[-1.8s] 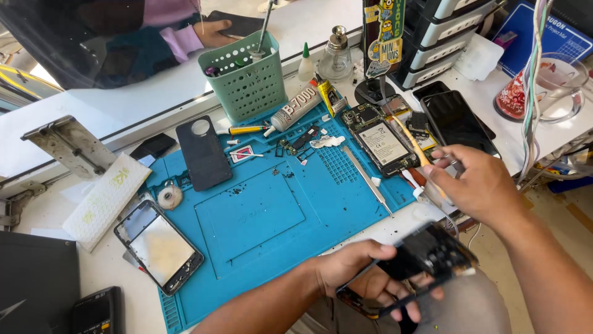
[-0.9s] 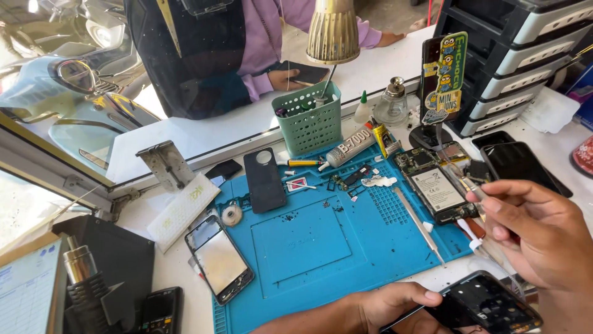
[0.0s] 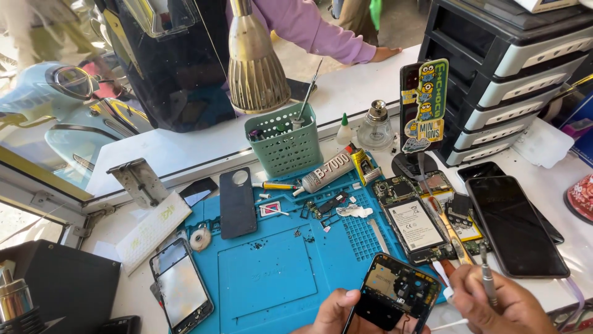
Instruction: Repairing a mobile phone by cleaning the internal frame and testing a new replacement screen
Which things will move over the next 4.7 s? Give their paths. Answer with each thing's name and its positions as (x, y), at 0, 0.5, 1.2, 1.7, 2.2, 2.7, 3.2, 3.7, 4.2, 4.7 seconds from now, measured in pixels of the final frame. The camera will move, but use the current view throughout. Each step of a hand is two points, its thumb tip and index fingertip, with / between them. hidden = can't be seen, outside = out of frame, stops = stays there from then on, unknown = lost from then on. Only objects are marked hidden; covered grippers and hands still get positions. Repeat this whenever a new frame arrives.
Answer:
black phone mid-frame: (387, 308) (384, 309) (383, 305) (380, 301) (377, 298) (376, 305) (373, 302) (375, 297) (355, 246) (354, 246)
silver precision screwdriver: (487, 278) (471, 271) (461, 269) (461, 268) (449, 275) (444, 274) (449, 272) (461, 266) (438, 273) (391, 284)
white cotton swab: (448, 325) (438, 317) (427, 299) (431, 292) (433, 292) (431, 287) (430, 284) (439, 276) (415, 285) (374, 300)
left hand: (358, 284)/(412, 286) (359, 283)/(420, 290) (360, 281)/(422, 282) (357, 277)/(419, 284) (353, 275)/(415, 302) (350, 278)/(414, 301) (348, 276)/(414, 296) (348, 271)/(406, 285) (328, 235)/(382, 227) (329, 234)/(378, 232)
right hand: (454, 297)/(461, 299) (444, 300)/(475, 299) (439, 291)/(433, 282) (438, 285)/(436, 282) (427, 296)/(425, 283) (419, 295)/(421, 293) (422, 289)/(428, 283) (438, 282)/(443, 273) (413, 287)/(424, 288) (371, 304)/(381, 306)

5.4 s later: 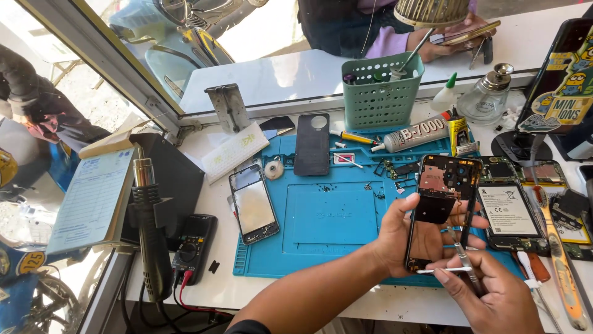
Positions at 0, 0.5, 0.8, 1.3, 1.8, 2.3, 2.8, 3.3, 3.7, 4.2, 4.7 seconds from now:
black phone mid-frame: (441, 214) (442, 215) (442, 215) (444, 216) (447, 221) (448, 224) (446, 227) (455, 228) (446, 228) (449, 233) (446, 224)
silver precision screwdriver: (466, 264) (476, 262) (473, 264) (499, 272) (479, 274) (491, 270) (486, 272) (475, 267) (461, 266) (460, 273) (503, 279)
white cotton swab: (445, 270) (456, 270) (452, 270) (474, 276) (458, 276) (469, 277) (467, 279) (465, 276) (454, 272) (449, 272) (482, 277)
left hand: (419, 197)/(474, 206) (419, 198)/(476, 210) (419, 199)/(477, 210) (417, 198)/(481, 209) (422, 202)/(482, 215) (422, 202)/(484, 216) (423, 204)/(482, 214) (432, 206)/(491, 215) (424, 205)/(482, 214) (424, 208)/(483, 220) (422, 204)/(484, 213)
right hand: (441, 270)/(447, 272) (451, 273)/(455, 269) (448, 274)/(452, 271) (469, 279)/(476, 278) (454, 279)/(456, 277) (464, 276)/(466, 276) (463, 276)/(458, 273) (462, 276)/(466, 270) (452, 275)/(449, 273) (447, 280)/(450, 263) (478, 281)/(478, 275)

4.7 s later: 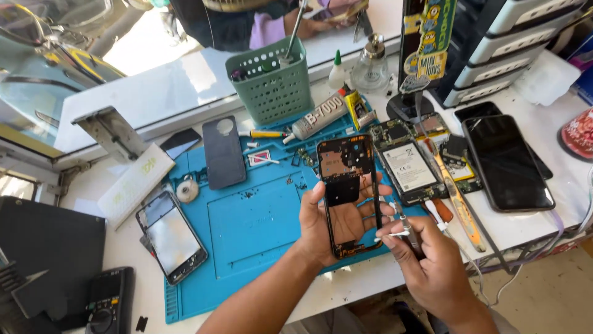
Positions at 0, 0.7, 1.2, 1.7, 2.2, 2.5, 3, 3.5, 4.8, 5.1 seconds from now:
black phone mid-frame: (350, 196) (353, 197) (355, 200) (364, 212) (383, 230) (387, 234) (391, 236) (392, 235) stops
silver precision screwdriver: (409, 230) (393, 236) (409, 231) (450, 234) (501, 236) (501, 236) (486, 233) (488, 229) (484, 265) (475, 263)
white cotton swab: (393, 235) (383, 240) (397, 239) (425, 245) (456, 229) (457, 226) (448, 227) (451, 224) (451, 233) (446, 232)
left hand: (323, 184)/(380, 175) (326, 188)/(382, 177) (321, 178)/(387, 180) (330, 183)/(403, 199) (351, 197)/(420, 220) (357, 201)/(423, 222) (364, 204)/(424, 222) (366, 207)/(424, 224) (360, 202)/(421, 222) (362, 203)/(419, 222)
right hand: (390, 239)/(390, 234) (379, 248)/(382, 232) (389, 246)/(394, 237) (417, 247)/(431, 250) (442, 226)/(466, 234) (447, 222)/(464, 233) (440, 224)/(457, 231) (442, 223)/(461, 228) (442, 225)/(466, 240) (436, 225)/(459, 239)

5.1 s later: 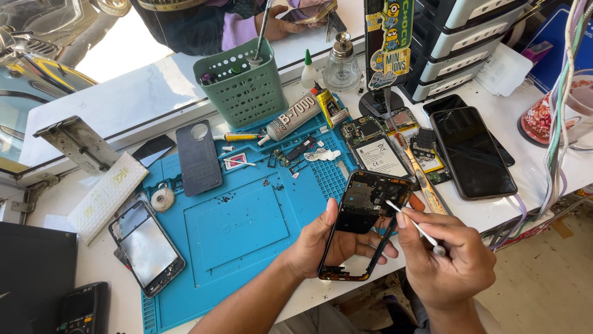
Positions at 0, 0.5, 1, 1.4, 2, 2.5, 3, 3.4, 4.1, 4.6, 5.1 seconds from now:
black phone mid-frame: (363, 225) (365, 228) (371, 233) stops
silver precision screwdriver: (439, 250) (433, 245) (439, 239) (435, 235) (431, 233) (472, 217) (477, 213) (470, 215) (446, 241) (445, 242) (440, 241)
white cotton swab: (411, 223) (413, 222) (413, 217) (419, 215) (418, 215) (435, 210) (437, 207) (431, 207) (425, 214) stops
left hand: (333, 200)/(389, 215) (337, 203)/(391, 216) (343, 205)/(394, 218) (347, 210)/(397, 223) (350, 212)/(398, 225) (349, 210)/(402, 224) (348, 210)/(401, 224) (348, 209)/(401, 224) (347, 210)/(399, 217) stops
right hand: (402, 217)/(424, 229) (403, 218)/(421, 225) (406, 214)/(424, 220) (411, 213)/(430, 217) (411, 213)/(427, 216) (427, 209)/(447, 209) (428, 209)/(449, 209) (421, 208)/(438, 206) (415, 211)/(433, 212) stops

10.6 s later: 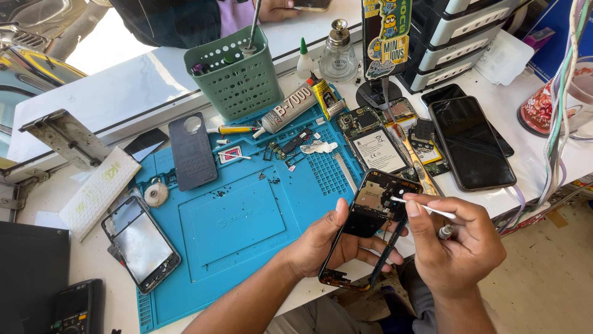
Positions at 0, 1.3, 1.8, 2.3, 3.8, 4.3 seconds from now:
black phone mid-frame: (370, 229) (360, 251) (361, 244) (362, 238) (381, 244) hidden
silver precision screwdriver: (447, 231) hidden hidden hidden (431, 187) hidden
left hand: (342, 201)/(397, 212) (354, 202)/(380, 242) unknown

